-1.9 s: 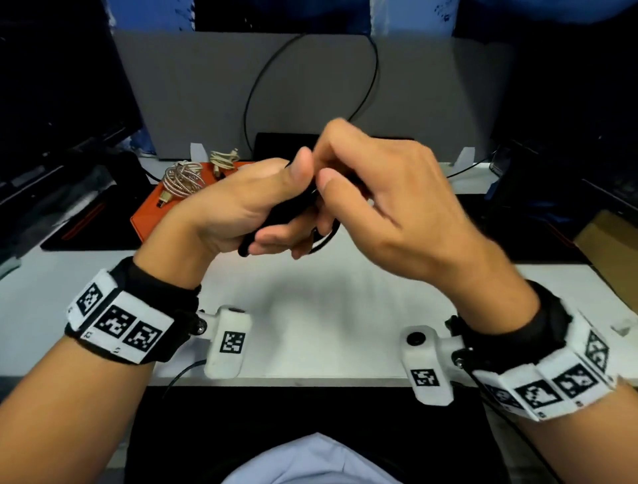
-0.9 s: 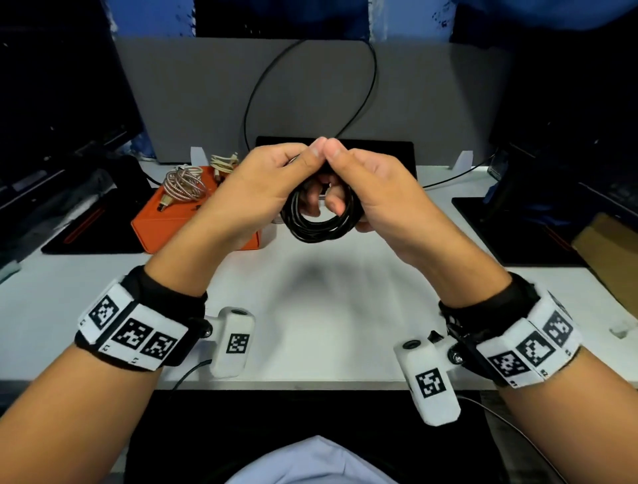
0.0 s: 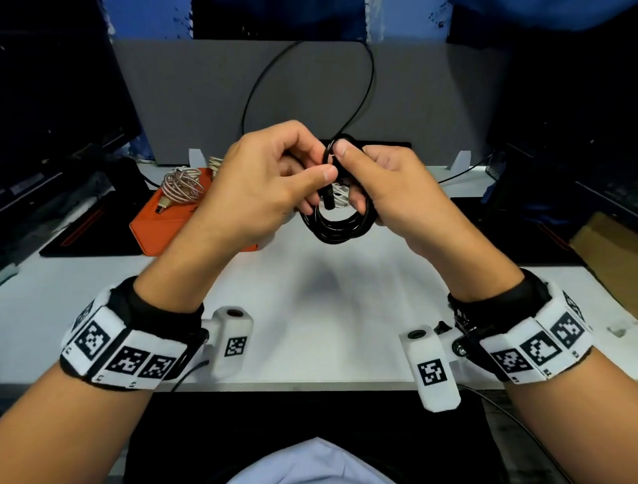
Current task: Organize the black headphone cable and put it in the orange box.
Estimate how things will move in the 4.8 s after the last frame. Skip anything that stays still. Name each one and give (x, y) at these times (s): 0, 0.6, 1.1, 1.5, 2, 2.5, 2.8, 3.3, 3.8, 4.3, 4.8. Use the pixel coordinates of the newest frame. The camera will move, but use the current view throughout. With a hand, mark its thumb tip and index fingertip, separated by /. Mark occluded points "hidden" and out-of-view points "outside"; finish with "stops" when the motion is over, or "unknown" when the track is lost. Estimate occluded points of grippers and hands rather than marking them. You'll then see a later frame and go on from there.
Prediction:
coiled black headphone cable: (339, 205) (344, 206) (340, 200) (318, 184) (325, 171) (322, 169) (326, 179) (305, 184) (328, 191) (335, 179) (333, 210)
left hand: (335, 173)/(323, 167) (341, 193)/(343, 191) (333, 160)/(340, 154) (309, 146)/(319, 154) (317, 132)/(324, 129) (312, 131)/(314, 126) (316, 146)/(314, 143) (298, 139)/(310, 129) (333, 233)/(328, 150) (345, 202)/(324, 139) (316, 215)/(322, 197)
right hand: (341, 143)/(349, 186) (343, 133)/(353, 194) (344, 134)/(342, 189) (372, 150)/(348, 148) (339, 153)/(332, 146) (363, 115)/(318, 157) (321, 196)/(334, 198) (329, 166)/(335, 172) (360, 162)/(356, 172) (366, 160)/(371, 166) (355, 194)/(366, 194)

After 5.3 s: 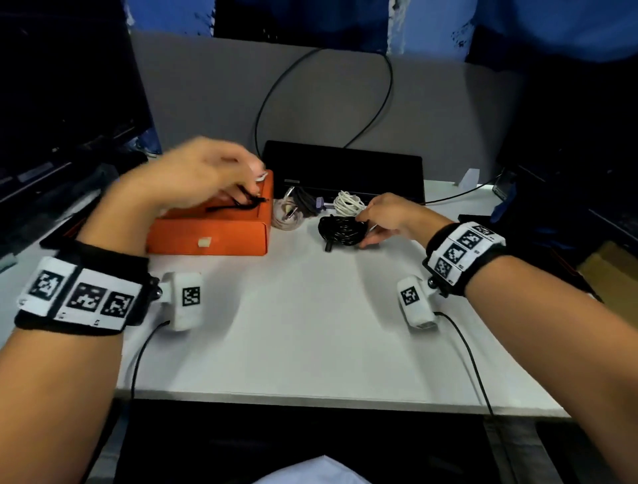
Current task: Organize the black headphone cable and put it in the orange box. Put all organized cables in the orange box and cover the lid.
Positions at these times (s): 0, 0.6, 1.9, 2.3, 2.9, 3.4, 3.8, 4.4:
coiled black headphone cable: (342, 232) (326, 225) stops
orange drawer box: (211, 225) (195, 214) hidden (209, 253) (207, 261) (203, 265) (202, 259) (204, 255)
small thin black cable: (244, 202) (244, 202) (244, 202) (243, 193) (153, 254) (136, 245) (133, 238) (133, 238)
braided pink-white USB cable: (195, 186) (195, 186) (195, 186) (195, 186) (195, 186) (195, 186) (197, 188) (214, 259)
left hand: (257, 168)/(264, 174) (176, 193)/(170, 203) unknown
right hand: (357, 223)/(362, 221) (222, 245)/(234, 249) unknown

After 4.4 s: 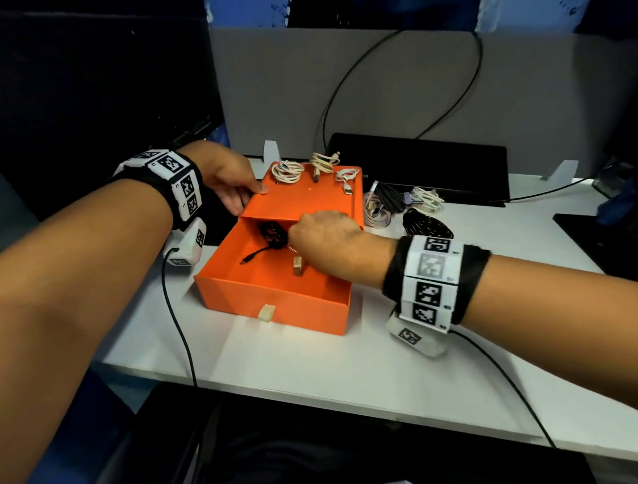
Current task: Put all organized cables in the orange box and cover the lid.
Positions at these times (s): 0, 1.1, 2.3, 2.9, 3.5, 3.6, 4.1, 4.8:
braided pink-white USB cable: (297, 256) (277, 233) stops
small thin white cable: (346, 178) (331, 176) (300, 236) (315, 238) hidden hidden hidden hidden
small white coiled cable: (287, 172) (287, 172) (287, 172) (289, 173) (290, 251) (303, 264) (312, 238) (312, 238)
bundled beige cable: (324, 164) (324, 164) (324, 164) (324, 164) (324, 164) (324, 164) (324, 164) (323, 179)
right hand: (316, 242)/(308, 246) (361, 167)/(357, 171) (307, 234)/(315, 243) (299, 198)/(289, 172) (298, 248)/(288, 249) (305, 254)/(292, 254) (305, 200)/(318, 211) (320, 178)/(315, 163)

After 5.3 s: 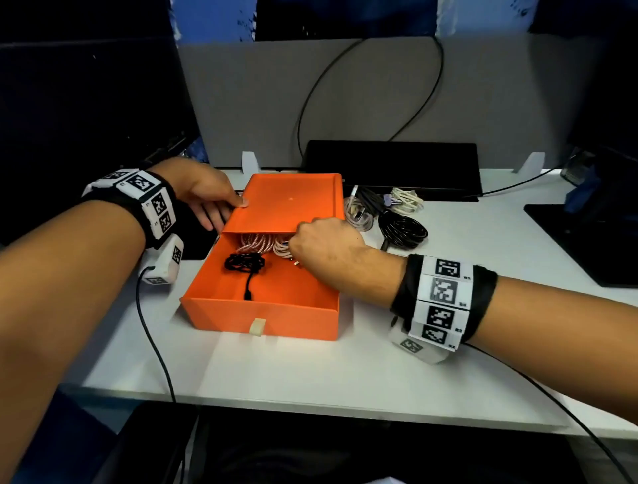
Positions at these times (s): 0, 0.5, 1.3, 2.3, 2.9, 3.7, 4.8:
coiled black headphone cable: (403, 230) (403, 230) (403, 230) (403, 230) (403, 230) (275, 206) (234, 279)
bundled beige cable: (299, 259) (308, 253) (320, 245) stops
light grey cable with white plug: (358, 212) (358, 212) (355, 200) (276, 267) (300, 268) stops
dark grey coiled cable: (372, 200) (372, 200) (372, 200) (372, 200) (372, 200) hidden (357, 209)
right hand: (314, 243)/(308, 257) (298, 259)/(315, 259) (358, 186)/(362, 201) (297, 272)/(300, 276) (345, 193)/(362, 186) (280, 228)/(293, 216) (369, 223)/(367, 216)

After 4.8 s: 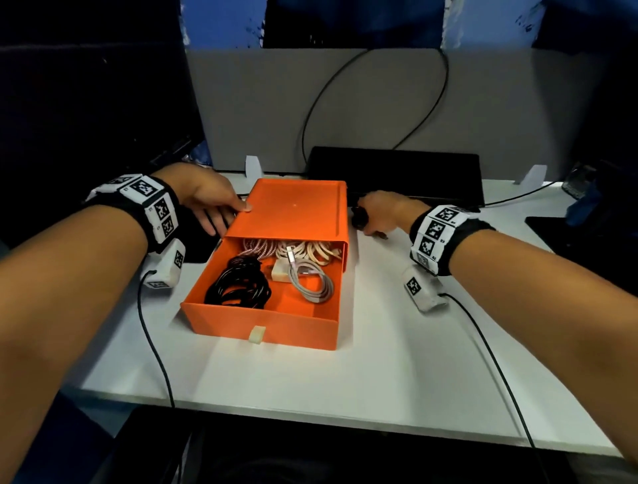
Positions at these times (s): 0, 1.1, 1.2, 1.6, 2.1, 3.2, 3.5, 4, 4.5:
orange drawer box: (277, 259) (276, 260) (277, 260) (278, 261) (274, 264) (276, 261) (284, 251) (291, 226) (309, 222)
dark grey coiled cable: (359, 217) (283, 299) (292, 301) (292, 301) (292, 301) hidden hidden hidden hidden
white coiled cable bundle: (408, 212) (408, 212) (405, 211) (399, 209) (280, 214) (263, 262) (264, 251) hidden hidden
left hand: (250, 209)/(240, 228) (251, 208)/(241, 227) (251, 208)/(241, 227) (252, 208)/(242, 226) (251, 209)/(241, 228) (250, 209)/(240, 227) (250, 210)/(240, 227) (257, 210)/(245, 226) (261, 255)/(270, 223)
right hand: (371, 231)/(369, 224) (304, 317)/(297, 327) (312, 294)/(300, 303) (398, 228)/(405, 207) (287, 222)/(277, 197) (248, 308)/(280, 267) (258, 298)/(289, 265) (301, 255)/(322, 209) (345, 254)/(359, 231)

